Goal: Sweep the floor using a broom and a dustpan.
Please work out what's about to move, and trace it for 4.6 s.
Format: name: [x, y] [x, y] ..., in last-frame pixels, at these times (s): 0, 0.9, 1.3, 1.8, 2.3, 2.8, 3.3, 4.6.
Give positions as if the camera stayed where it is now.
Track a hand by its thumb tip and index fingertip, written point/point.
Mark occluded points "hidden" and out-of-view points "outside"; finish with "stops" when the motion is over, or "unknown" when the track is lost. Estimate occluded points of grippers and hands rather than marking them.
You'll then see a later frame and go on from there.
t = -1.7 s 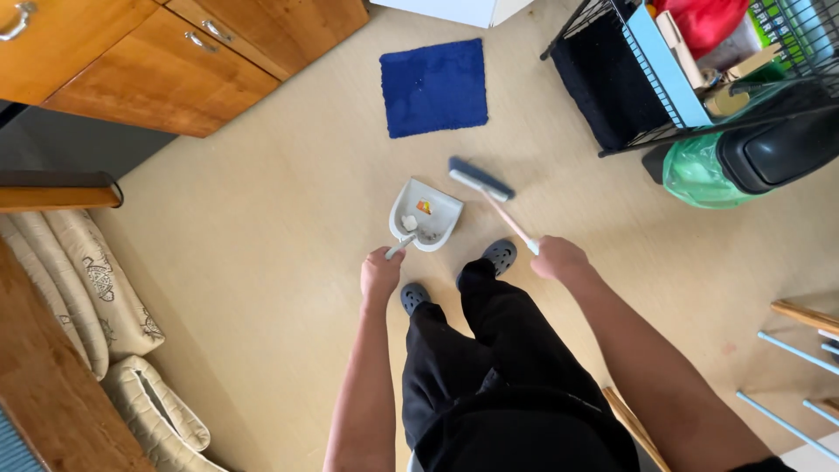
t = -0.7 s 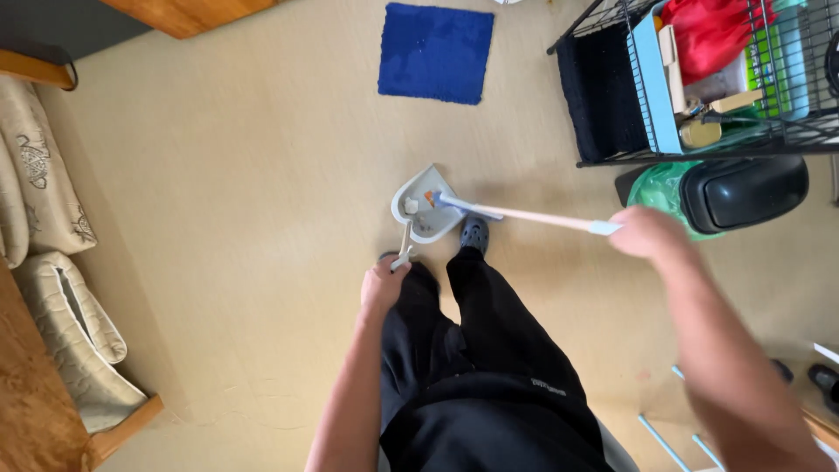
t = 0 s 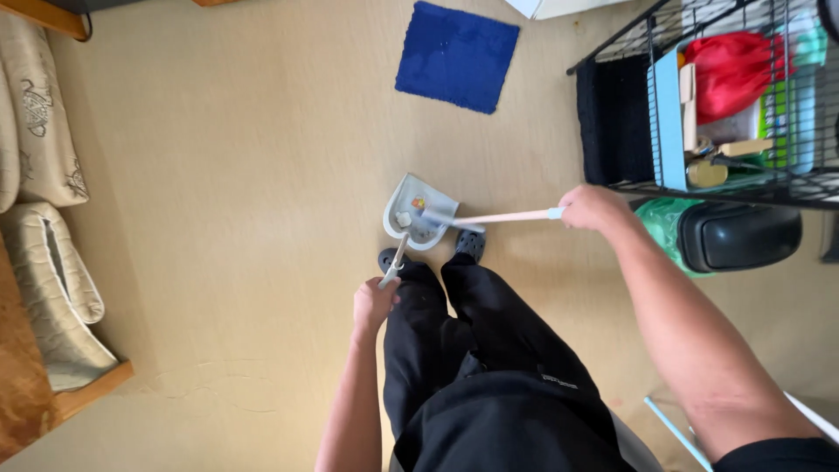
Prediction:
broom with pale pink handle and blue bristles: [492, 219] [432, 188] [556, 104] [529, 226] [540, 195] [580, 146] [517, 174] [567, 128]
white long-handled dustpan: [418, 215] [396, 211] [427, 186] [452, 177] [437, 191] [434, 191] [434, 179] [428, 174]
left hand: [396, 279]/[395, 286] [392, 277]/[392, 293] [416, 255]/[409, 259] [431, 238]/[419, 241] [427, 246]/[416, 247] [423, 249]/[414, 247] [429, 238]/[418, 240] [422, 232]/[415, 235]
right hand: [571, 220]/[565, 220] [507, 199]/[494, 195] [617, 178]/[619, 162] [637, 261]/[633, 245] [588, 242]/[589, 240] [643, 206]/[647, 195] [587, 226]/[589, 220] [609, 183]/[614, 179]

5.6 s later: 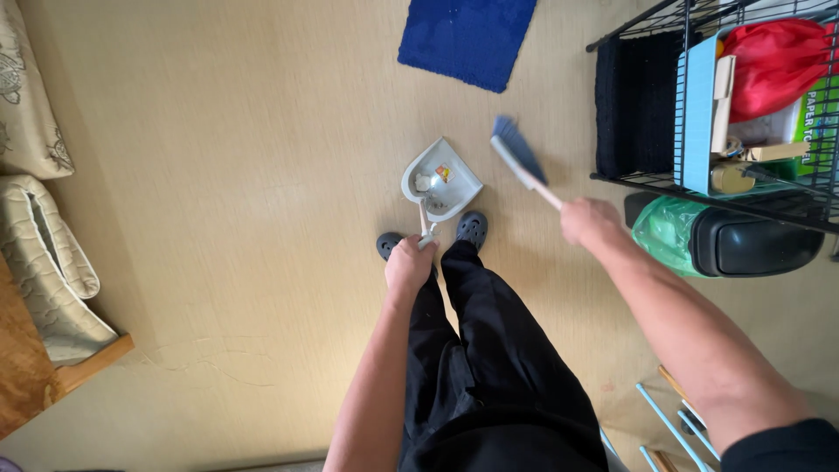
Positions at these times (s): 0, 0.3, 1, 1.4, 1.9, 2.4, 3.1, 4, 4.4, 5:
broom with pale pink handle and blue bristles: [537, 186] [549, 201] [533, 204] [593, 171] [569, 174] [513, 203] [523, 211] [535, 279] [567, 378] outside
white long-handled dustpan: [439, 184] [438, 185] [436, 187] [441, 183] [444, 186] [427, 188] [429, 186] [416, 220] [461, 268] [632, 411]
left hand: [435, 240]/[423, 241] [436, 242]/[424, 241] [433, 243]/[424, 243] [432, 242]/[421, 244] [428, 244]/[418, 245] [419, 245]/[413, 252] [413, 245]/[406, 248] [386, 282]/[380, 283] [409, 295]/[395, 301] [599, 398]/[571, 393]
right hand: [579, 227]/[580, 217] [642, 226]/[647, 226] [635, 242]/[630, 238] [628, 230]/[633, 227] [644, 230]/[646, 228] [590, 241]/[588, 242] [623, 235]/[622, 231] [624, 361]/[626, 356] outside/[567, 469] outside

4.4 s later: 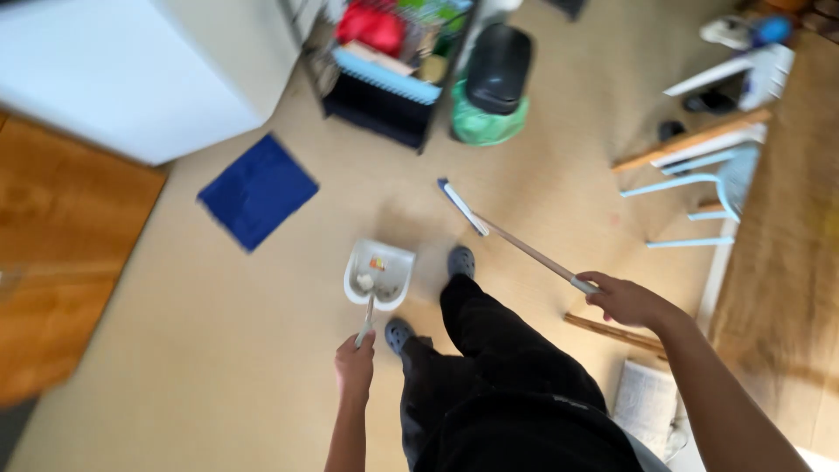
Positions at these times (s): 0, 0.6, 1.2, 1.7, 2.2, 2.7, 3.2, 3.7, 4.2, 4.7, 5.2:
broom with pale pink handle and blue bristles: [518, 243] [720, 243] [822, 61] outside outside outside outside outside outside outside outside
white long-handled dustpan: [378, 278] [561, 206] [682, 102] [656, 31] [641, 1] [646, 14] [652, 15] [647, 9] [653, 16] [657, 19] [652, 1]
left hand: [373, 329]/[375, 343] [534, 225]/[522, 245] [652, 126]/[633, 144] [658, 56]/[639, 77] [681, 27]/[669, 47] [701, 47]/[693, 62] [709, 39]/[699, 55] [711, 33]/[703, 49] [712, 41]/[711, 55] [737, 38]/[724, 55] [721, 32]/[709, 49]
right hand: [587, 298]/[579, 279] outside outside outside outside outside outside outside outside outside outside

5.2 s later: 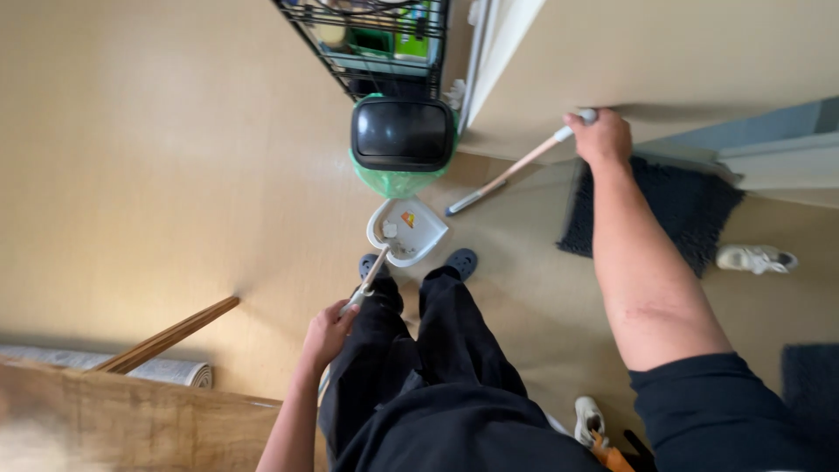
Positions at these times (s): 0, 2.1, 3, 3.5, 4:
white long-handled dustpan: [405, 233] hidden hidden [262, 115] [326, 129]
black trash bin swing lid: [402, 134] [412, 128] [412, 115] stops
right hand: [568, 118]/[584, 117] [388, 165]/[385, 143] [346, 201]/[348, 212] [314, 252]/[317, 249] [417, 273]/[417, 282]

